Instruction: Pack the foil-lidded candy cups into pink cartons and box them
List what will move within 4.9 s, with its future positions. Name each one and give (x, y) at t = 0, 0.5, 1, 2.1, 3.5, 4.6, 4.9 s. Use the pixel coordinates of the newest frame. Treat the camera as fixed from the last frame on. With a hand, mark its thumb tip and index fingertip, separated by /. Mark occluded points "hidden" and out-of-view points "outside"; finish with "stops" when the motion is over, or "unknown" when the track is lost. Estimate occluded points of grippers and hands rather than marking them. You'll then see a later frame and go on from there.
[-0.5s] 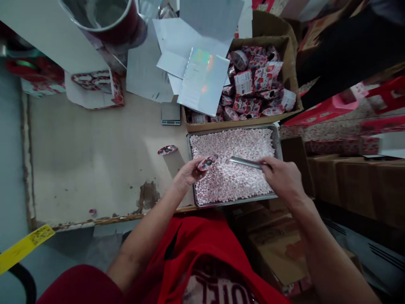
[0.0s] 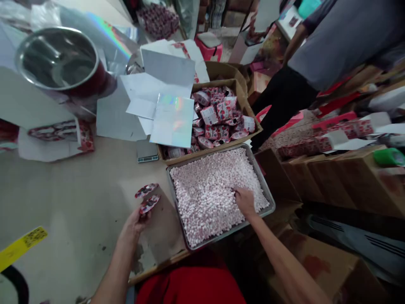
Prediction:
narrow metal scoop: (232, 191) (229, 191) (229, 191) (235, 181) (234, 191) (273, 203) (240, 190)
pink printed candy pouch: hidden hidden hidden (215, 183) (215, 192) (169, 218) (160, 215)
left hand: (146, 205)/(146, 205) (217, 146)/(219, 143) (219, 145)/(224, 139) (213, 187)/(217, 178) (212, 196)/(214, 189) (175, 217)/(169, 211) (163, 216)/(158, 211)
right hand: (239, 194)/(233, 193) (239, 193)/(232, 192) (240, 194)/(233, 192) (252, 181)/(246, 183) (248, 190)/(242, 192) (285, 204)/(282, 204) (248, 193)/(243, 193)

